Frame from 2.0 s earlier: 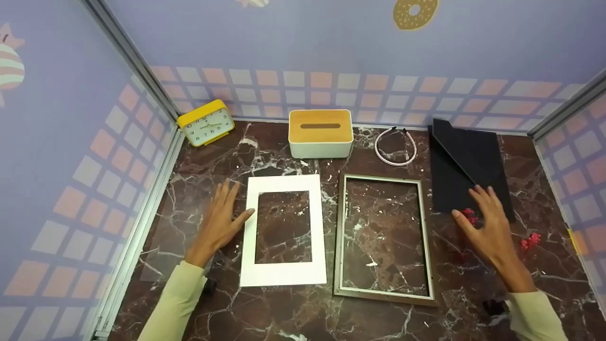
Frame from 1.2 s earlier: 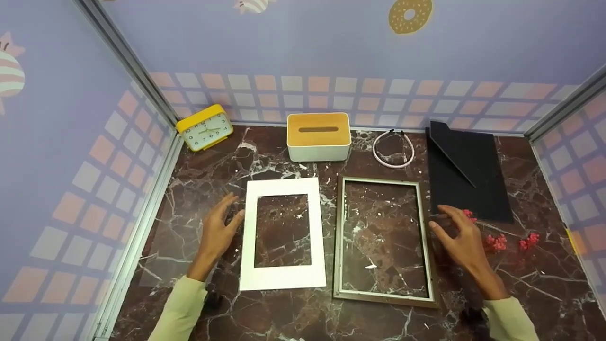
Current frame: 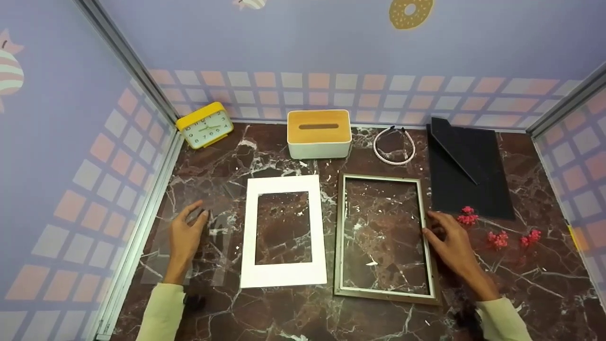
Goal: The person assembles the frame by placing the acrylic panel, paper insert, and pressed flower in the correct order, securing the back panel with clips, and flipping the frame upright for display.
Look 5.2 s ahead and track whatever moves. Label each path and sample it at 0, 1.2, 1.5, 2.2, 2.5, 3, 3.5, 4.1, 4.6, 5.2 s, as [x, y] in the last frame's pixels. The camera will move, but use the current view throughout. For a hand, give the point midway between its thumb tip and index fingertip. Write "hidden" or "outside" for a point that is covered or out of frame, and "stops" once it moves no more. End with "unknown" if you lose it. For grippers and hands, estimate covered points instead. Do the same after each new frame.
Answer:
clear acrylic panel: [191, 229] [191, 229] [191, 229] [191, 229] [191, 229] [192, 229] [191, 228] [195, 225] [196, 219] [206, 211]
left hand: [202, 203] [163, 220] [160, 227] [169, 237] [175, 234] [168, 232] [161, 227] [158, 221] [158, 217] [171, 211]

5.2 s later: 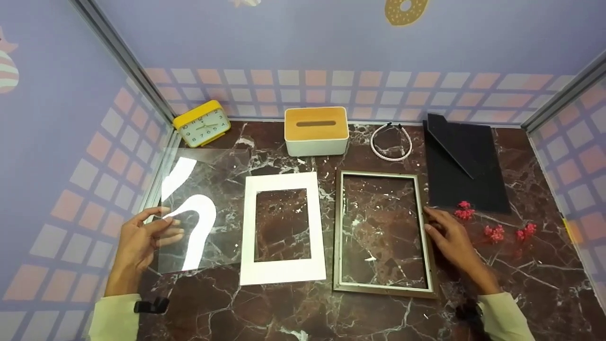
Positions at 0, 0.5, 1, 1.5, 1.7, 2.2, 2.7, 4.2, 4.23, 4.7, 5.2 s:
clear acrylic panel: [205, 208] [223, 204] [239, 201] [257, 193] [270, 196] [295, 199] [318, 203] [373, 217] [374, 217] [385, 220] [386, 220]
left hand: [169, 209] [184, 208] [200, 206] [220, 202] [232, 202] [258, 204] [277, 207] [334, 216] [334, 216] [344, 219] [347, 218]

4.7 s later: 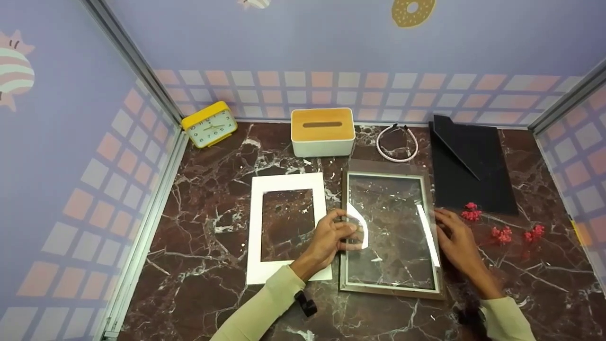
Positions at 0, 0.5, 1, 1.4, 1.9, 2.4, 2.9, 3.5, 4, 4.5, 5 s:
left hand: [350, 219] [353, 218] [353, 218] [349, 217] [347, 214] [347, 215] [346, 214] [347, 217] [345, 215] [340, 208] [338, 204]

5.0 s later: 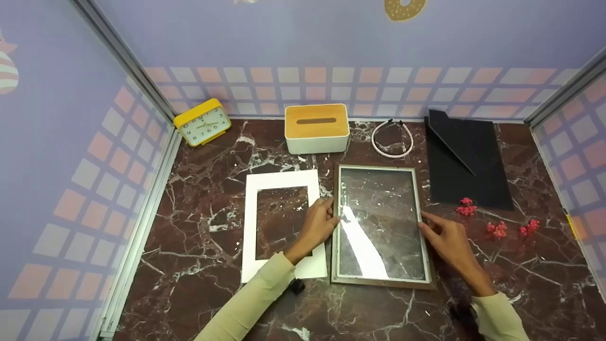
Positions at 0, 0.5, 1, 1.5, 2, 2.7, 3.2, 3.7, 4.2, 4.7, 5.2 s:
left hand: [333, 201] [333, 200] [332, 200] [332, 200] [329, 199] [286, 193] [258, 192] [249, 196] [248, 199] [249, 201] [246, 196]

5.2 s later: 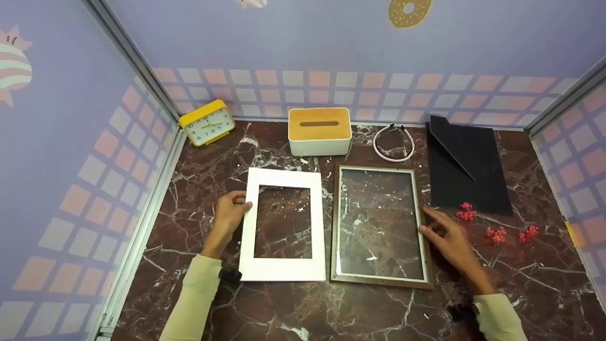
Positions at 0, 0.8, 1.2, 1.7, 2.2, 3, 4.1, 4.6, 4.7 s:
white paper mat insert: [283, 224] [281, 217] [287, 210] [311, 215] [333, 214] [361, 220] [379, 221] [383, 223] [383, 223]
left hand: [248, 196] [242, 187] [245, 182] [271, 186] [292, 185] [321, 188] [335, 190] stops

